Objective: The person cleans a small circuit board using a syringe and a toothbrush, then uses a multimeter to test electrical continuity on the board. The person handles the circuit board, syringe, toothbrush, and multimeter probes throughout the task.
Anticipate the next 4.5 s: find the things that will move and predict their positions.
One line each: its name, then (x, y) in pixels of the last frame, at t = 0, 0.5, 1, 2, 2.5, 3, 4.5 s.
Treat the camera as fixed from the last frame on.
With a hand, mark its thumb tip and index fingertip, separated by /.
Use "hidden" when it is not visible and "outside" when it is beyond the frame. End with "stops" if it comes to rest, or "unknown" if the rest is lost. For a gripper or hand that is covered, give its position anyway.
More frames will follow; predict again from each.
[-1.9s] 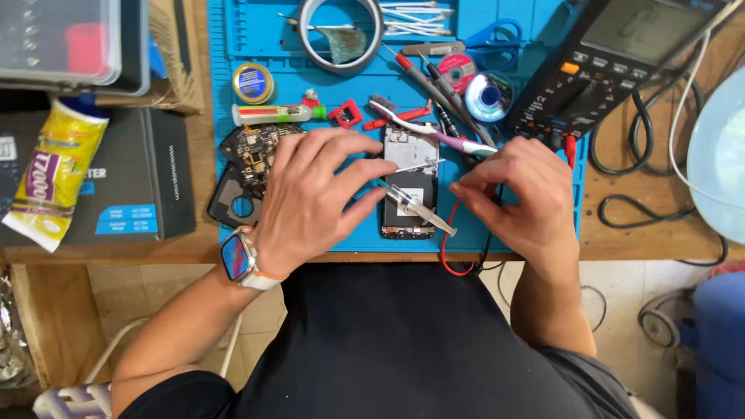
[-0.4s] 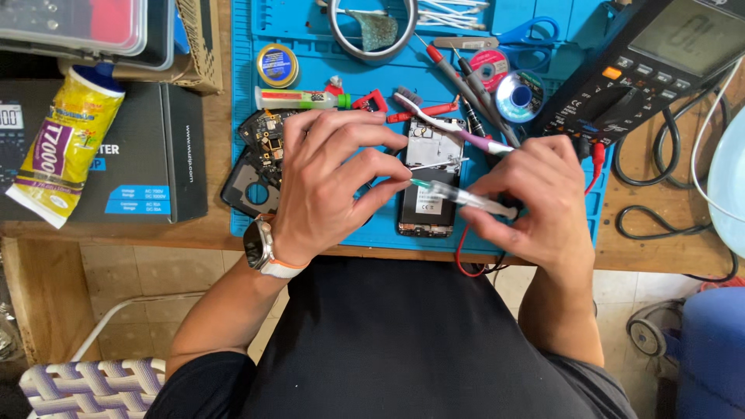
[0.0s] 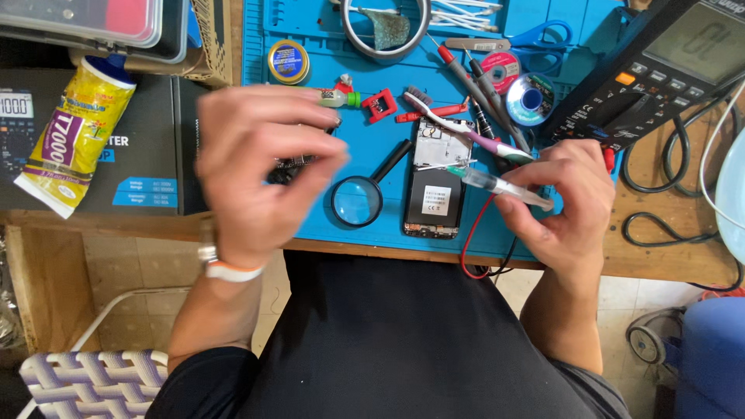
clear syringe with green needle hub: (498, 186) (510, 184) (505, 185) (517, 137) (434, 168) (422, 155) (561, 234)
small narrow circuit board: hidden (281, 147) (326, 128) (389, 166) (430, 190) (436, 204) (423, 206)
left hand: (340, 147)/(336, 149) (308, 147)/(282, 126) (325, 129)/(328, 114) (384, 166)/(371, 161) (433, 194)/(412, 182) (447, 234)/(444, 164) (424, 240)/(423, 175)
right hand: (500, 187)/(512, 182) (500, 187)/(537, 180) (496, 188)/(529, 179) (505, 187)/(517, 181) (431, 209)/(438, 207) (445, 210)/(445, 209) (592, 246)/(609, 232)

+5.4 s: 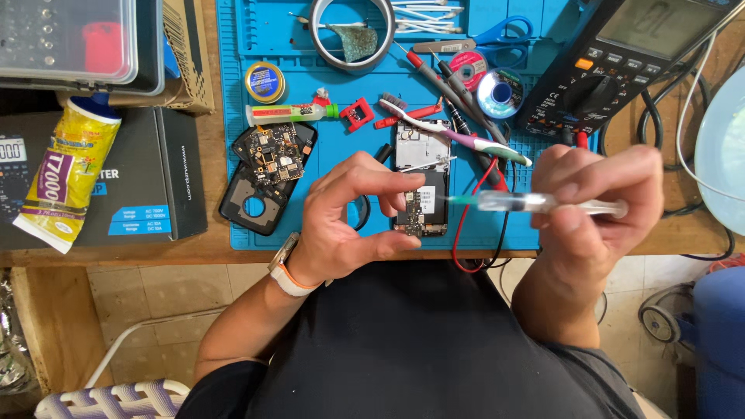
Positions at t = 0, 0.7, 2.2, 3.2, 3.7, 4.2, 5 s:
clear syringe with green needle hub: (533, 203) (554, 152) (468, 178) (529, 228) (523, 225) (522, 220) (548, 204)
small narrow circuit board: (413, 212) (406, 203) (435, 206) (406, 211) stops
left hand: (415, 243)/(414, 185) (419, 227)/(402, 181) (438, 234)/(429, 172) (420, 248)/(401, 180) (417, 248)/(402, 182) stops
right hand: (564, 208)/(583, 193) (560, 180)/(594, 181) (436, 197)/(465, 143) (548, 233)/(565, 216) (539, 228)/(560, 212) (538, 220)/(566, 209) (572, 205)/(601, 201)

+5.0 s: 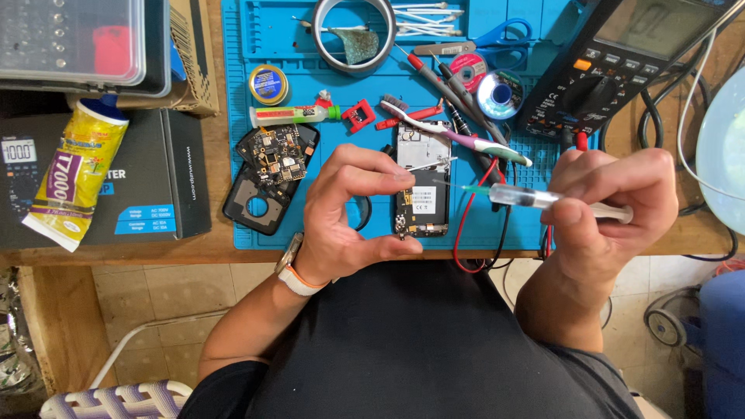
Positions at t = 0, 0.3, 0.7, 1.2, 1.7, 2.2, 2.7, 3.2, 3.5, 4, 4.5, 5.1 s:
clear syringe with green needle hub: (542, 200) (486, 192) (449, 205) stops
small narrow circuit board: (404, 213) (388, 204) (394, 200) (389, 201) (394, 200) (399, 206) (395, 205) (394, 203) (391, 205) (390, 205) stops
purple and white toothbrush: (454, 136) (454, 136) (454, 136) (461, 127) (469, 204) (473, 218) (469, 215) (471, 207) (479, 181) (479, 193) (474, 196) (471, 200)
left hand: (416, 246)/(402, 185) (401, 239)/(378, 176) (410, 234)/(387, 170) (404, 235)/(381, 171) (407, 240)/(392, 177) (409, 246)/(398, 185) (409, 248)/(393, 186) (409, 241)/(391, 183) (401, 242)/(384, 180) stops
right hand: (567, 201)/(597, 198) (481, 205)/(503, 193) (469, 170)/(487, 160) (471, 128)/(490, 123) (482, 210)/(482, 195) (480, 230)/(482, 215) (478, 226)/(476, 213) (479, 217)/(479, 206) (488, 185)/(491, 176) (481, 199)/(488, 192) (479, 209)/(482, 190) (472, 209)/(472, 196)

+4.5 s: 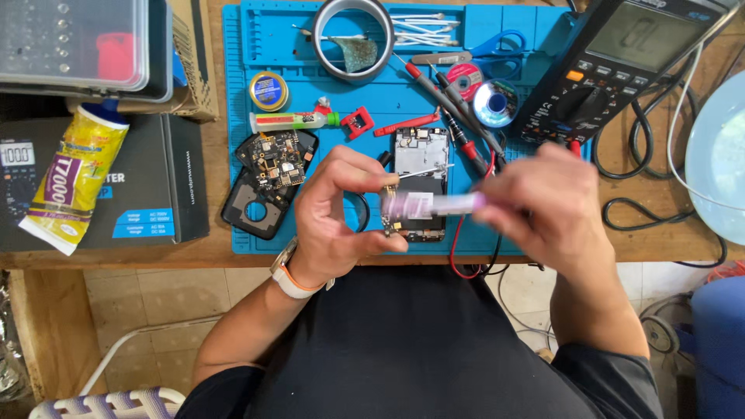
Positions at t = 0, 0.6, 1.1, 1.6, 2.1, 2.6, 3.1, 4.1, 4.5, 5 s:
small narrow circuit board: (390, 208) (388, 206) (389, 209) (394, 210) (390, 209) (388, 207) (416, 213) (417, 228) (412, 219) (390, 201)
purple and white toothbrush: (474, 203) (471, 206) (472, 195) (475, 189) (480, 190) (482, 190) (446, 199) (447, 200) (448, 179) (484, 153)
left hand: (402, 245)/(386, 186) (399, 243)/(384, 182) (400, 242)/(383, 181) (403, 243)/(384, 185) (399, 244)/(385, 182) (398, 241)/(385, 181) (430, 227)/(416, 194) (434, 262)/(425, 197) (425, 264)/(413, 188) (406, 236)/(389, 160)
right hand: (477, 215)/(480, 197) (471, 215)/(470, 202) (471, 203)/(467, 186) (476, 189)/(474, 179) (476, 193)/(482, 184) (478, 198)/(480, 187) (403, 222)/(428, 208) (425, 225)/(440, 235) (425, 221)/(430, 205) (503, 188)/(474, 160)

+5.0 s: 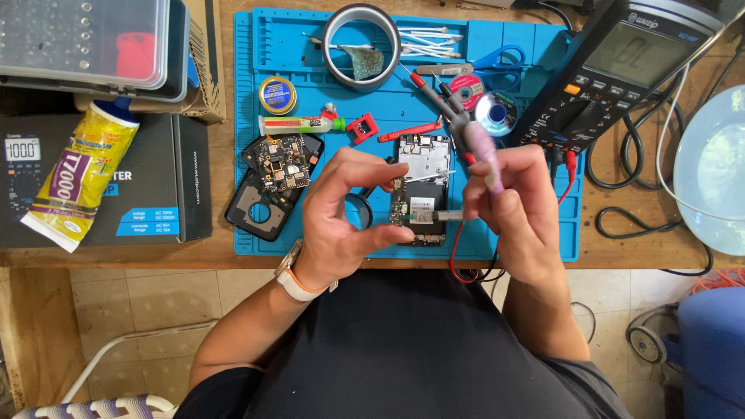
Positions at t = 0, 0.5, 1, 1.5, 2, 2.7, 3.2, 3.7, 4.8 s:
small narrow circuit board: (399, 203) (390, 201) (386, 198) (386, 201) (387, 198) (372, 190) (382, 191) stops
purple and white toothbrush: (488, 159) (461, 194) (442, 219) (452, 193) (462, 185) (459, 196) (453, 212) (464, 214) (464, 214)
white cotton swab: (430, 177) (430, 177) (430, 177) (430, 177) (430, 177) (430, 177) (430, 177) hidden (455, 154)
left hand: (414, 236)/(399, 163) (408, 235)/(391, 161) (402, 238)/(388, 165) (401, 234)/(388, 163) (402, 234)/(389, 162) (387, 225)/(368, 155) (391, 223)/(380, 163) stops
right hand: (507, 192)/(477, 166) (467, 199)/(458, 182) (451, 216)/(439, 207) (461, 196)/(453, 181) (470, 189)/(463, 174) (460, 195)/(462, 183) (437, 196)/(449, 183) (430, 175)/(442, 174) (432, 157)/(451, 155)

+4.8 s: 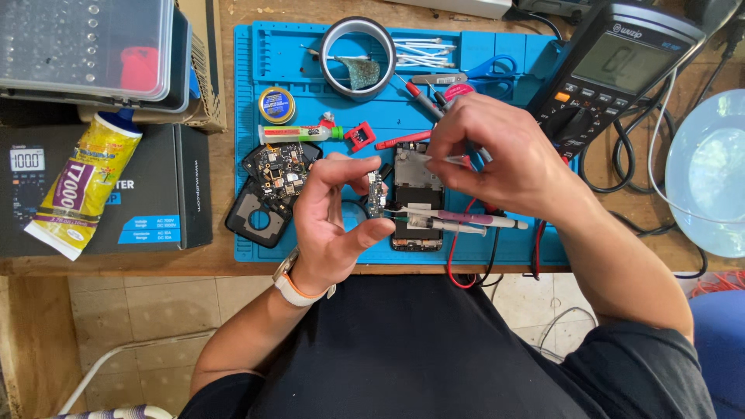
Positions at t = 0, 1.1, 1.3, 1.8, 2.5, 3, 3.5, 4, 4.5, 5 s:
small narrow circuit board: (376, 194) (417, 216) (420, 219) (422, 223) (424, 228) (422, 228) (422, 228) (420, 227) (408, 227) (416, 231)
white cotton swab: (448, 159) (430, 181) (428, 189) (425, 188) (418, 193) (418, 194) (418, 194) (428, 184) (439, 170) (452, 177)
left hand: (384, 225)/(373, 167) (427, 248)/(419, 194) (429, 251)/(427, 195) (427, 255)/(430, 199) (432, 261)/(433, 203) (435, 263)/(429, 199) (434, 263)/(429, 199) (433, 263)/(427, 197) (423, 268)/(417, 194) (431, 272)/(429, 199)
right hand: (427, 163)/(445, 161) (421, 191)/(448, 176) (425, 188)/(451, 186) (410, 187)/(441, 183) (426, 175)/(439, 183) (414, 172)/(434, 187) (411, 178)/(438, 190) (408, 188)/(407, 173) (426, 181)/(414, 185) (429, 182)/(427, 201)

